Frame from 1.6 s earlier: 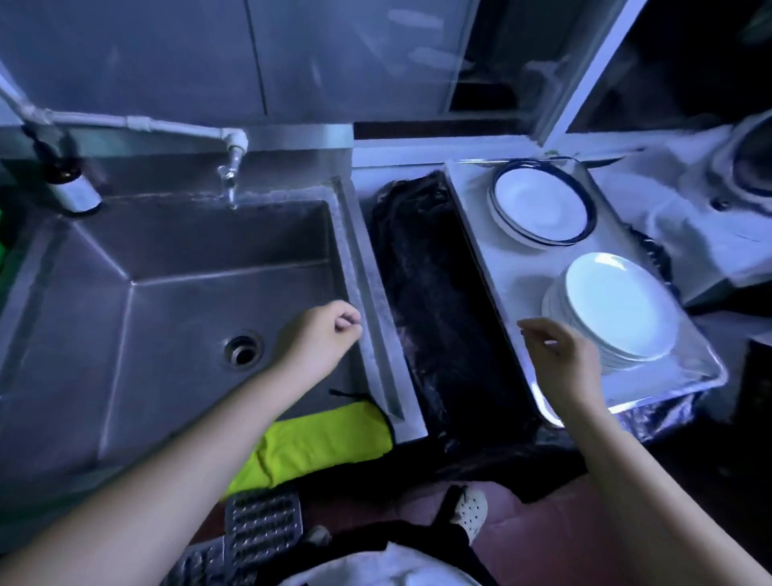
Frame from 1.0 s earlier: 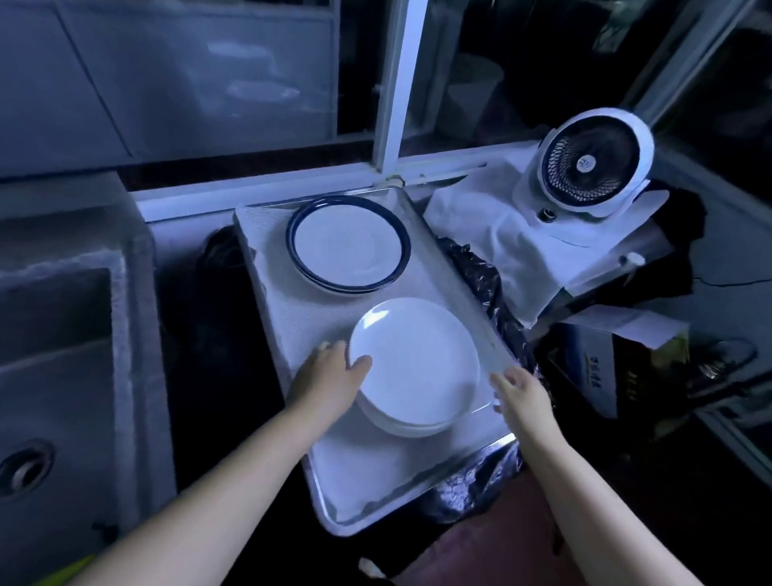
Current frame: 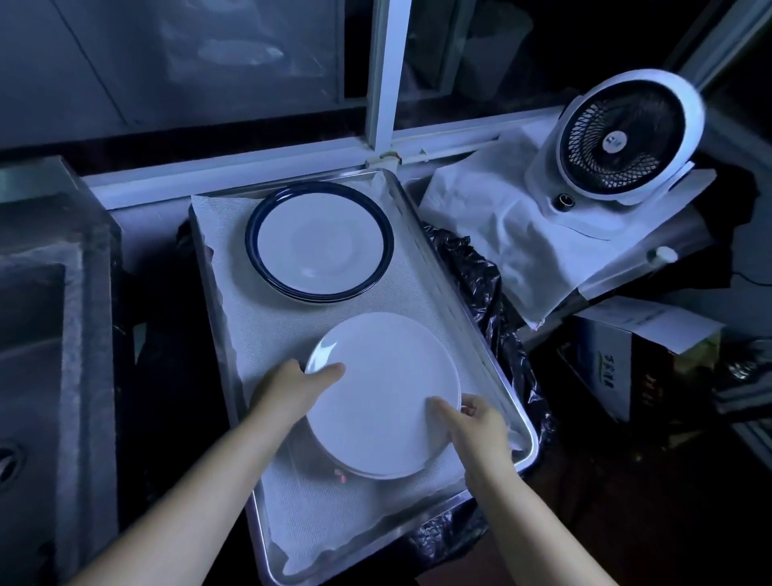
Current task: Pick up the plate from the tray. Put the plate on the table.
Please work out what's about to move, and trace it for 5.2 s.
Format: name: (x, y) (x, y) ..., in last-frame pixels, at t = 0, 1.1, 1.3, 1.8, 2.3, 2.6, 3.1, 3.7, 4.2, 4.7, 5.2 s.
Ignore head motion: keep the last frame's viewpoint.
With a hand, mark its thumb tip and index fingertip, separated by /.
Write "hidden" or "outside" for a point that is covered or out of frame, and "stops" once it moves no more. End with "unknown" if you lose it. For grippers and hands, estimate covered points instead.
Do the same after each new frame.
stack of white plates: (384, 394) (504, 512) outside hidden hidden hidden hidden hidden hidden hidden hidden
left hand: (344, 365)/(314, 379) (481, 456)/(467, 433) outside/(576, 579) unknown
right hand: (430, 402)/(440, 406) (554, 546)/(546, 526) outside unknown

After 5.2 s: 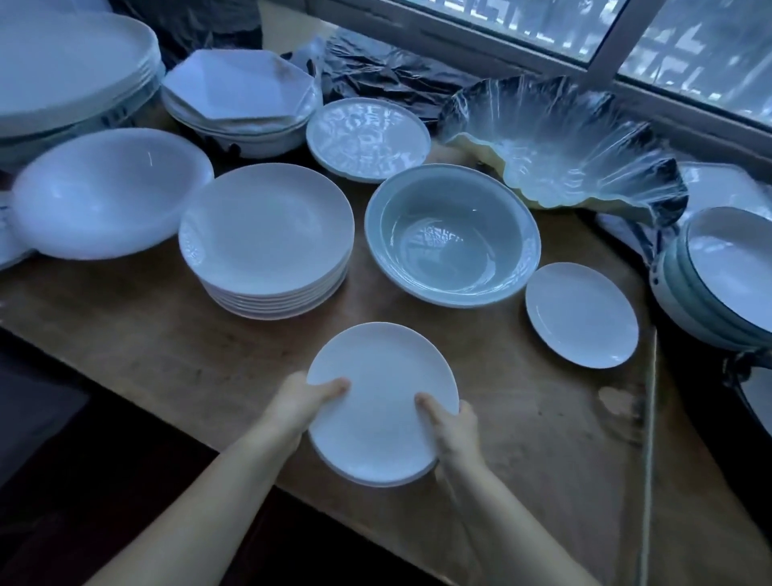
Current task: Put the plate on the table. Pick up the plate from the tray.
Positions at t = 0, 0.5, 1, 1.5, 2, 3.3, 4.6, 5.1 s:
left hand: (347, 384)/(344, 386) (346, 372)/(332, 373) (195, 413)/(183, 394) unknown
right hand: (413, 398)/(430, 402) (415, 392)/(439, 397) (303, 399)/(302, 372) outside unknown

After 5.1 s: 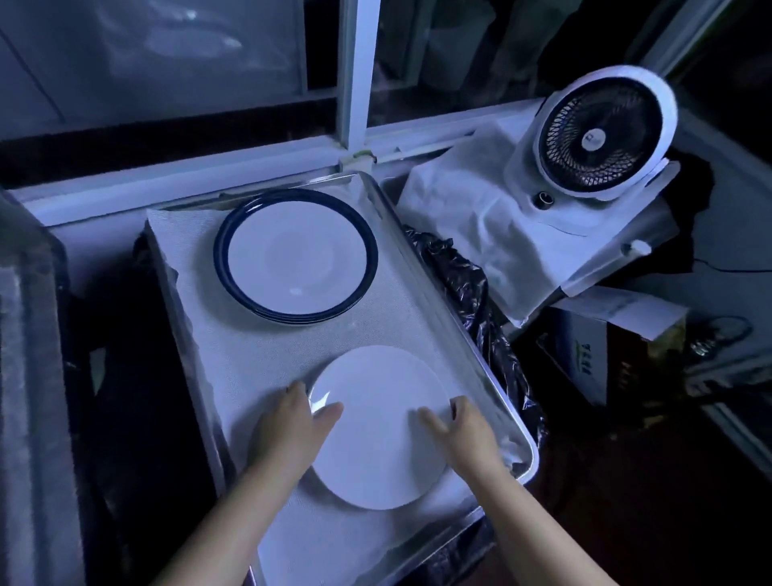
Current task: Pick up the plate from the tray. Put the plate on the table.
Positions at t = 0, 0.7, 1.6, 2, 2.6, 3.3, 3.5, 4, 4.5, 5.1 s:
stack of white plates: (380, 425) (432, 455) hidden hidden hidden hidden hidden hidden hidden hidden
left hand: (335, 399)/(304, 406) (397, 412)/(376, 412) outside unknown
right hand: (420, 408)/(443, 418) (479, 447)/(497, 453) unknown

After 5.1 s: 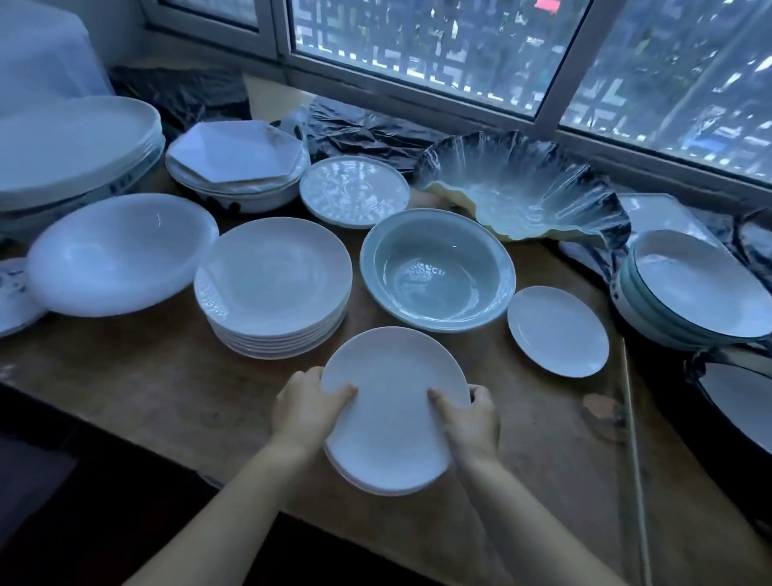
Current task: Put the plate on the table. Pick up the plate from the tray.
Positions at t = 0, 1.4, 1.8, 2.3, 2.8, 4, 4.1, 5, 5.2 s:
left hand: (351, 379)/(333, 381) (293, 391)/(268, 373) outside unknown
right hand: (429, 388)/(452, 393) (382, 371)/(387, 333) (71, 578)/(63, 551) unknown

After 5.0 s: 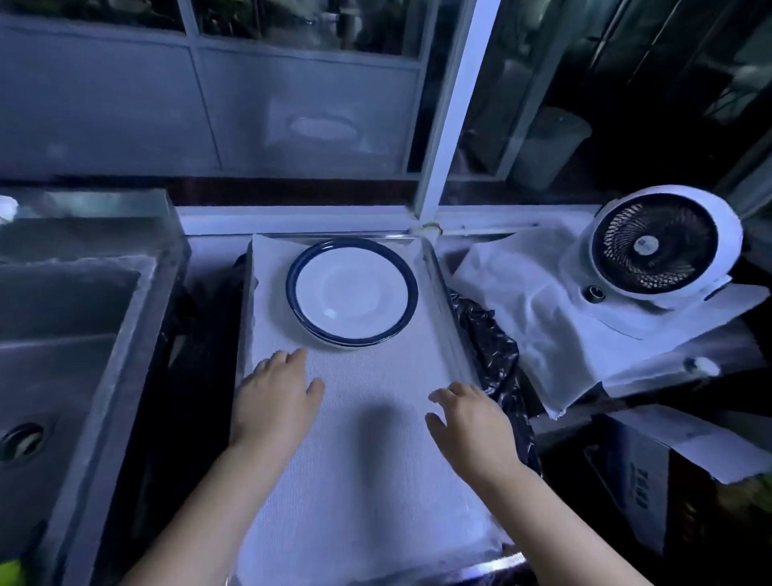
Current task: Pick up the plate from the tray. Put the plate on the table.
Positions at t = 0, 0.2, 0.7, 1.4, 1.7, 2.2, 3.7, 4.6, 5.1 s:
blue-rimmed white plates: (352, 291) (352, 291) (347, 293) (383, 327) (453, 394) outside hidden hidden hidden
left hand: (316, 373)/(299, 355) (313, 319)/(288, 291) (303, 280)/(292, 294) (333, 301)/(319, 317) (399, 347)/(383, 362) outside unknown
right hand: (430, 405)/(429, 392) (412, 355)/(420, 336) (393, 297)/(395, 310) (430, 338)/(438, 348) (509, 430)/(504, 435) outside unknown

